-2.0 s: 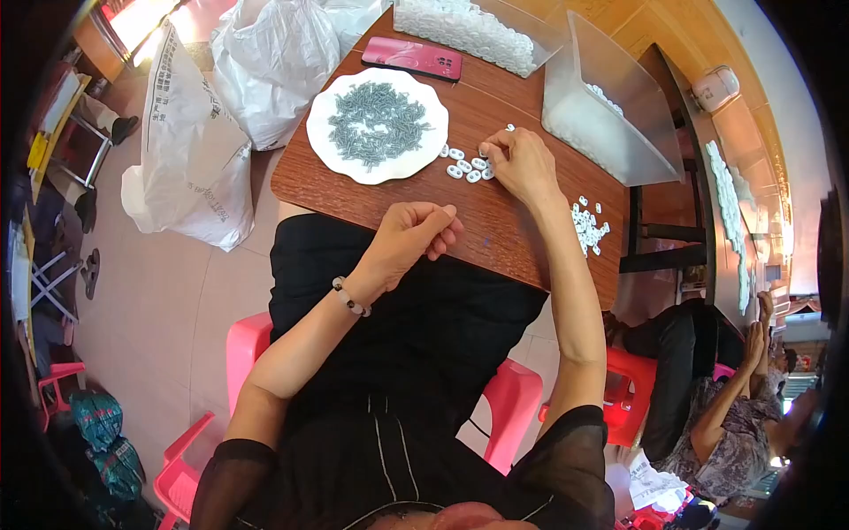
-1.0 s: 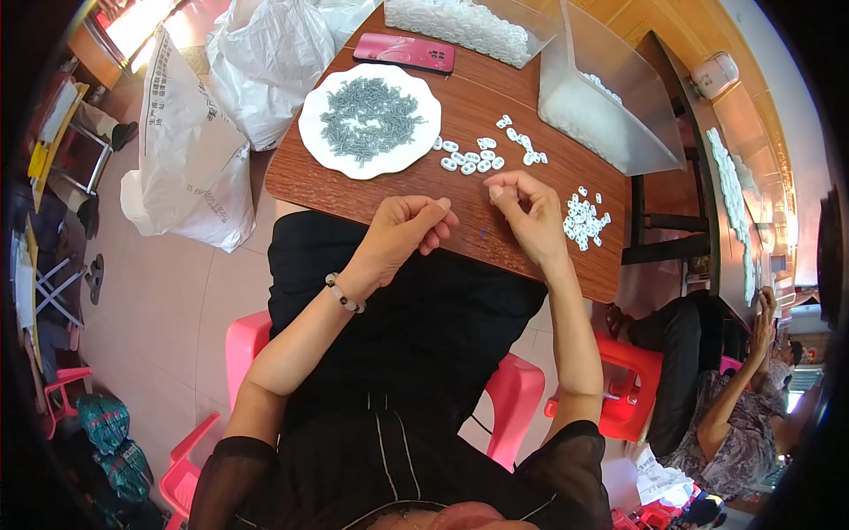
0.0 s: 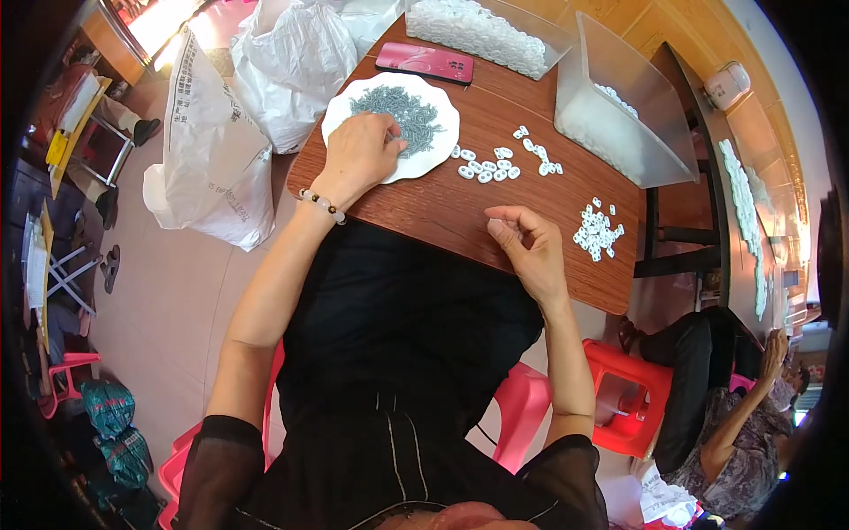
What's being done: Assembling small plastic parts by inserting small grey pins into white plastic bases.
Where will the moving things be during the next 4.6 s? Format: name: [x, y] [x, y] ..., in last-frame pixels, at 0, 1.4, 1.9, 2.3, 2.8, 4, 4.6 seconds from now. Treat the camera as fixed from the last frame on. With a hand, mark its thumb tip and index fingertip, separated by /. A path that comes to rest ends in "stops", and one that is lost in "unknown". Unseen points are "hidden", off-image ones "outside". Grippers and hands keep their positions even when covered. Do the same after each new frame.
small white plastic base: hidden hidden hidden hidden [500, 221] [496, 239] [496, 240]
pinch of small grey pins: hidden hidden hidden [448, 159] [480, 207] [490, 235] [491, 236]
left hand: [396, 140]/[391, 139] [413, 136]/[410, 140] [404, 138]/[404, 133] [440, 165]/[440, 166] [478, 201]/[477, 203] [488, 227]/[484, 236] [486, 228]/[483, 236]
right hand: [492, 224]/[490, 217] [429, 151]/[427, 157] [432, 142]/[429, 150] [448, 170]/[447, 179] [504, 216]/[495, 206] [503, 237]/[500, 245] [505, 239]/[502, 248]

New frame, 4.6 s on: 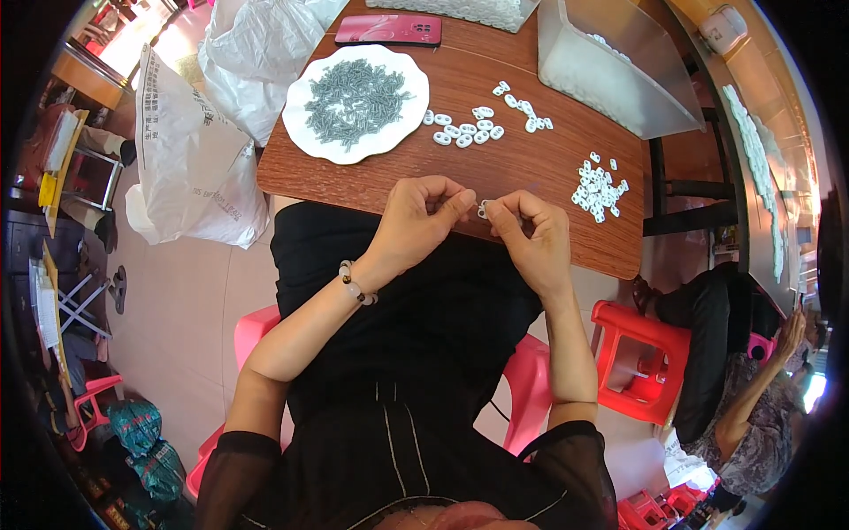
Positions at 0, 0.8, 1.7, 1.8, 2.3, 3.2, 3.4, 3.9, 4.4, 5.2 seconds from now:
small white plastic base: [483, 209] [477, 210] [481, 206] [481, 206] [479, 207] [487, 206] [484, 208] [481, 208] [525, 202] [516, 204]
white oval two-hole plastic cover: [464, 140] [464, 140] [464, 140] [464, 140] [464, 140] [464, 140] [464, 140] [464, 140] [469, 152] [475, 170]
pinch of small grey pins: [478, 205] [475, 209] [476, 203] [475, 203] [474, 205] [477, 201] [478, 205] [477, 205] [519, 196] [509, 199]
left hand: [470, 197]/[469, 206] [471, 206]/[468, 211] [470, 197]/[471, 206] [470, 196]/[471, 206] [473, 198]/[473, 205] [465, 193]/[470, 204] [472, 198]/[473, 207] [476, 197]/[475, 207] [462, 151]/[457, 138] [471, 168]/[466, 170]
right hand: [493, 207]/[491, 218] [485, 208]/[488, 218] [487, 204]/[486, 215] [487, 204]/[486, 214] [486, 206]/[484, 214] [494, 204]/[492, 216] [490, 207]/[489, 218] [489, 208]/[487, 217] [533, 201]/[525, 212] [524, 203]/[517, 213]

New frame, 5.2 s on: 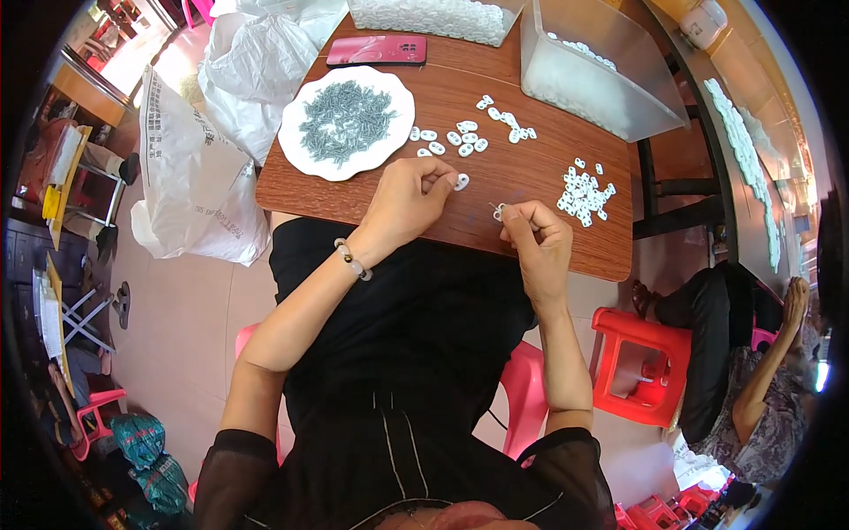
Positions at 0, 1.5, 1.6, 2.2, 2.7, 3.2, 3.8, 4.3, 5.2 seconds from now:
small white plastic base: [500, 212] [486, 219] [485, 219] [479, 222] [472, 221] [479, 227] [484, 232] [482, 233] [477, 236]
white oval two-hole plastic cover: [460, 182] [467, 205] [468, 206] [474, 214] [467, 214] [472, 221] [475, 228] [475, 228] [472, 234]
left hand: [456, 180]/[452, 182] [460, 199]/[467, 208] [461, 199]/[468, 209] [467, 208]/[473, 215] [460, 206]/[468, 215] [463, 212]/[470, 222] [468, 219]/[474, 234] [469, 226]/[475, 240] [464, 231]/[469, 244]
right hand: [507, 210]/[502, 220] [490, 216]/[492, 230] [491, 215]/[491, 230] [486, 217]/[488, 229] [480, 222]/[474, 221] [478, 231]/[476, 204] [478, 244]/[465, 209] [475, 247]/[465, 214] [466, 251]/[455, 219]

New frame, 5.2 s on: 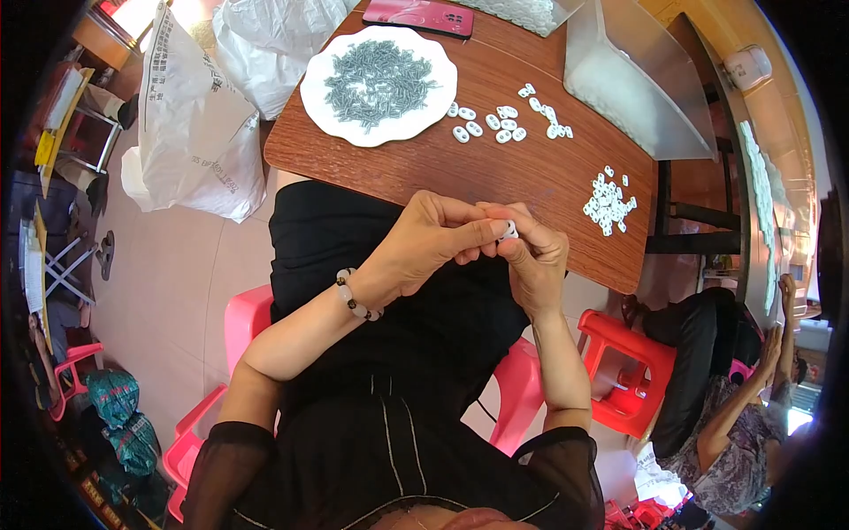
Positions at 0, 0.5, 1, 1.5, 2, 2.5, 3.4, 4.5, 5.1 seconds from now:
small white plastic base: [512, 232] [509, 225] [506, 218] [509, 211] [510, 206] [510, 205] [508, 206] [503, 202] [548, 172]
white oval two-hole plastic cover: [509, 229] [511, 233] [503, 215] [507, 208] [508, 203] [508, 204] [505, 204] [500, 199] [547, 170]
left hand: [501, 225]/[502, 238] [496, 230]/[501, 244] [493, 212]/[502, 218] [496, 203]/[504, 213] [498, 197]/[504, 209] [498, 201]/[505, 212] [495, 201]/[501, 214] [487, 195]/[494, 212] [476, 181]/[469, 191]
right hand: [499, 245]/[489, 209] [501, 246]/[489, 217] [513, 227]/[486, 188] [520, 215]/[491, 180] [518, 209]/[494, 179] [517, 207]/[494, 185] [510, 209]/[489, 185] [509, 209]/[490, 176] [548, 172]/[533, 154]

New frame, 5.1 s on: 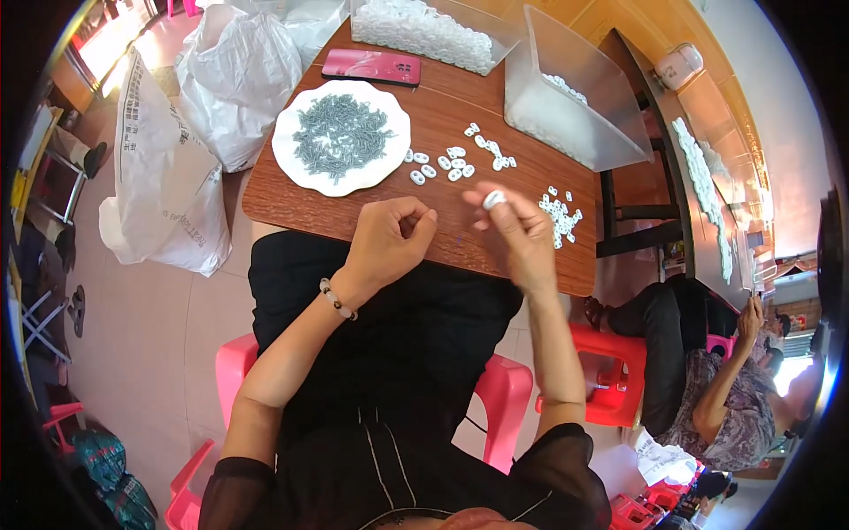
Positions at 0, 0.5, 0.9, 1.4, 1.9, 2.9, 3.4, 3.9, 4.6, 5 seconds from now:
small white plastic base: [512, 162] [512, 162] [512, 162] [505, 161] [497, 172] [475, 199] [462, 215] [461, 211] [460, 217] [459, 220]
left hand: [432, 217]/[427, 227] [427, 213]/[421, 222] [427, 218]/[418, 227] [427, 221]/[419, 227] [427, 220]/[418, 228] [342, 149]/[337, 144] [347, 123]/[344, 128] [417, 178]/[414, 193] [449, 217]/[450, 232] [442, 215]/[443, 226]
right hand: [494, 200]/[480, 186] [605, 93]/[618, 92] [521, 141]/[523, 139] [514, 165]/[515, 156] [506, 168]/[499, 170] [458, 222]/[453, 216] [457, 220]/[452, 210] [453, 217]/[451, 203] [458, 226]/[461, 221] [463, 224]/[458, 213]

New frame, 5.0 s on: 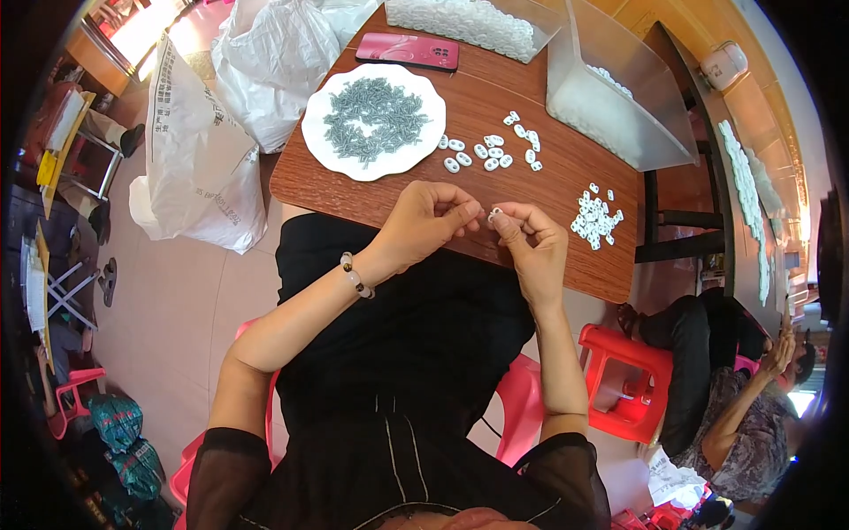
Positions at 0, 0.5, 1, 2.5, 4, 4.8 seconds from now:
small white plastic base: [495, 213] [492, 218] [487, 224] [487, 220] [486, 220] [539, 211]
pinch of small grey pins: [482, 209] [483, 217] [482, 221] [483, 217] [483, 217] [530, 208]
left hand: [477, 207]/[478, 218] [476, 214]/[472, 225] [476, 219]/[469, 229] [478, 214]/[471, 227] [476, 216]/[473, 223] [498, 166]/[496, 151]
right hand: [498, 217]/[495, 206] [498, 218]/[493, 218] [493, 222]/[493, 229] [495, 217]/[491, 226] [493, 217]/[489, 224] [546, 213]/[538, 217]

